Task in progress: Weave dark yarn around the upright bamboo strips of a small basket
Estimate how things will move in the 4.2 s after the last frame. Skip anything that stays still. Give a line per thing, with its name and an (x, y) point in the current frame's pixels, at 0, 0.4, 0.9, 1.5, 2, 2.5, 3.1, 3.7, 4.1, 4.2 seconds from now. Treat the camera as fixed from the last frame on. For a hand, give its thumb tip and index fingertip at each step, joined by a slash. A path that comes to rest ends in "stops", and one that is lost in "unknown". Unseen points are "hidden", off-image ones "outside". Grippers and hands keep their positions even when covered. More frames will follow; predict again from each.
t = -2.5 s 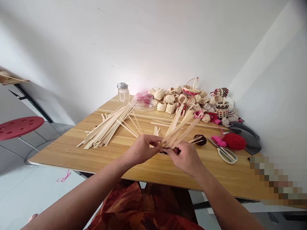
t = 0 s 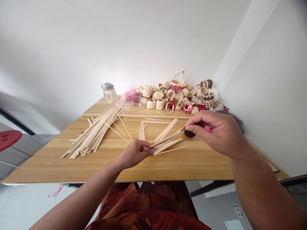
small unfinished bamboo basket: (149, 148) (148, 149) (148, 149) (147, 146) (141, 143) (140, 145) (141, 142) (140, 142) (140, 145) (139, 144)
dark brown yarn: (183, 129) (182, 129) (181, 125) (180, 132) (175, 142) (175, 133) (171, 140) (173, 135) (166, 137) (165, 138)
left hand: (156, 152)/(156, 156) (156, 152)/(153, 160) (156, 153)/(156, 158) (154, 149)/(152, 154) (152, 145)/(152, 147) (152, 149)/(152, 150) (150, 144)/(148, 148) (150, 143)/(146, 150) (146, 143)/(145, 148) (144, 142)/(145, 146)
right hand: (188, 126)/(188, 128) (186, 124)/(186, 126) (186, 121)/(186, 124) (187, 128)/(188, 131) (181, 137)/(184, 143) (184, 129)/(181, 132) (175, 138)/(175, 140) (179, 135)/(176, 136) (170, 136)/(169, 134) (168, 139)/(169, 137)

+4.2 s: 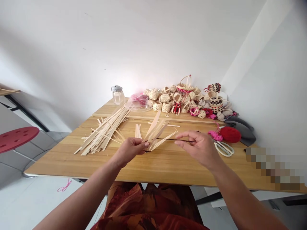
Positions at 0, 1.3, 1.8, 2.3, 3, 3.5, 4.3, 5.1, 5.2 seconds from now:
dark brown yarn: (173, 140) (175, 145) (176, 147) (179, 146) (177, 146) (179, 145) (153, 149) (152, 153) (153, 153)
left hand: (152, 144)/(151, 147) (145, 141)/(141, 129) (149, 147)/(149, 148) (147, 146)/(147, 147) (144, 148)/(145, 149) (140, 144)/(139, 145) (133, 139)/(134, 136) (143, 143)/(143, 145) (144, 142)/(143, 145)
right hand: (176, 141)/(176, 139) (153, 147)/(155, 149) (151, 148)/(154, 150) (152, 148)/(155, 150) (151, 150)/(148, 152) (155, 151)/(153, 146) (152, 143)/(155, 148) (149, 147)/(150, 150) (149, 147)/(151, 150)

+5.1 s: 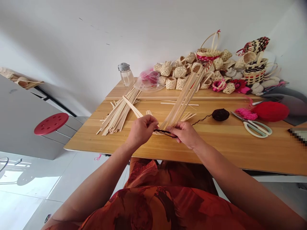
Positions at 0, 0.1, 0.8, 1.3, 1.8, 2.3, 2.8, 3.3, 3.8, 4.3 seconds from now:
small unfinished bamboo basket: (164, 130) (164, 129) (161, 118) (164, 119) (165, 124) (169, 125) stops
dark brown yarn: (169, 134) (169, 134) (166, 125) (169, 124) (172, 130) (174, 133) stops
left hand: (158, 124)/(158, 126) (159, 123)/(158, 126) (156, 114)/(152, 116) (158, 114)/(155, 116) (161, 116)/(158, 115) (163, 118)/(157, 122) (163, 116)/(161, 116) (169, 119)/(164, 121) (170, 120)/(166, 120) (172, 120)/(168, 114)
right hand: (165, 128)/(166, 131) (165, 128)/(166, 131) (168, 118)/(168, 121) (171, 116)/(175, 122) (171, 122)/(175, 128) (174, 125)/(177, 130) (175, 125)/(177, 130) (176, 125)/(178, 130) (174, 126)/(176, 130) (173, 125)/(173, 125)

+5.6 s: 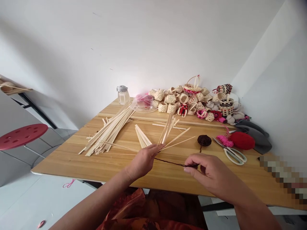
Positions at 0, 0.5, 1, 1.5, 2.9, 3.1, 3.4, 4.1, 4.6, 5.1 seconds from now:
small unfinished bamboo basket: (154, 148) (150, 150) (156, 152) (156, 150) (159, 151) (159, 152) (158, 152) (161, 148) (162, 148) (162, 150)
dark brown yarn: (177, 164) (193, 159) (185, 149) (167, 155) (166, 154) (165, 155) (164, 155) (169, 151) (166, 151) (166, 152)
left hand: (158, 151)/(167, 145) (161, 160)/(170, 155) (156, 155)/(163, 150) (156, 149)/(162, 145) (153, 155)/(155, 156) (152, 155)/(153, 156) (150, 155)/(152, 155) (140, 136)/(138, 142) (160, 146)/(155, 144) (163, 150)/(161, 142)
right hand: (187, 167)/(187, 171) (210, 157)/(207, 157) (194, 145)/(199, 151) (168, 153)/(171, 149) (167, 153)/(170, 158) (166, 154)/(169, 158) (165, 155)/(167, 160) (170, 148)/(172, 153) (167, 147)/(169, 152) (165, 148)/(170, 154)

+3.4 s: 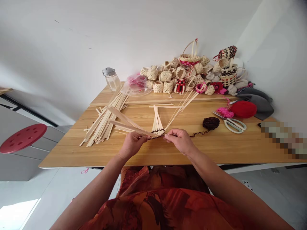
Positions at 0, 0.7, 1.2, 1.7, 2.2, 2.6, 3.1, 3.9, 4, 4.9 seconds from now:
small unfinished bamboo basket: (157, 134) (158, 128) (159, 129) (160, 130) (158, 132) (157, 131) (157, 132) (152, 123) (143, 121) (137, 126)
dark brown yarn: (164, 135) (167, 130) (164, 131) (164, 132) (163, 134) (163, 134) (162, 135) (181, 129) (182, 131) (173, 134)
left hand: (150, 137)/(152, 136) (135, 120)/(135, 127) (156, 127)/(151, 125) (160, 131)/(157, 122) (161, 132)/(160, 130) (161, 129)/(158, 126) (160, 132)/(160, 130) (148, 129)/(159, 119) (144, 130)/(157, 115) (140, 135)/(150, 121)
right hand: (164, 135)/(167, 139) (168, 127)/(171, 132) (164, 127)/(167, 132) (163, 128)/(168, 133) (162, 129)/(165, 136) (162, 129)/(165, 136) (162, 128)/(164, 136) (171, 129)/(168, 114) (172, 131)/(168, 119) (182, 133)/(183, 139)

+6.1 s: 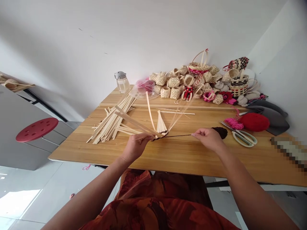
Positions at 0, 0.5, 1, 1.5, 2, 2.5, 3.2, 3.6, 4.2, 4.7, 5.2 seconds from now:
small unfinished bamboo basket: (160, 135) (163, 135) (164, 137) (165, 136) (165, 139) (164, 140) (165, 139) (161, 135) (162, 135) (165, 135) (166, 132)
dark brown yarn: (182, 135) (171, 139) (171, 136) (169, 140) (169, 143) (196, 140) (199, 139) (172, 140) (171, 136) (167, 138) (169, 134)
left hand: (152, 137)/(156, 138) (155, 135)/(157, 135) (160, 138)/(158, 137) (158, 141)/(158, 141) (158, 143)/(159, 144) (160, 145)/(162, 144) (158, 140)/(160, 139) (153, 134)/(152, 135) (148, 127)/(144, 124) (160, 133)/(161, 126) (158, 132)/(155, 133)
right hand: (192, 133)/(196, 138) (169, 141)/(176, 138) (168, 139)/(172, 144) (170, 140)/(170, 143) (170, 143)/(170, 147) (170, 145)/(169, 144) (171, 145)/(169, 139) (173, 142)/(173, 138) (174, 134)/(175, 137) (169, 134)/(171, 139) (169, 129)/(175, 137)

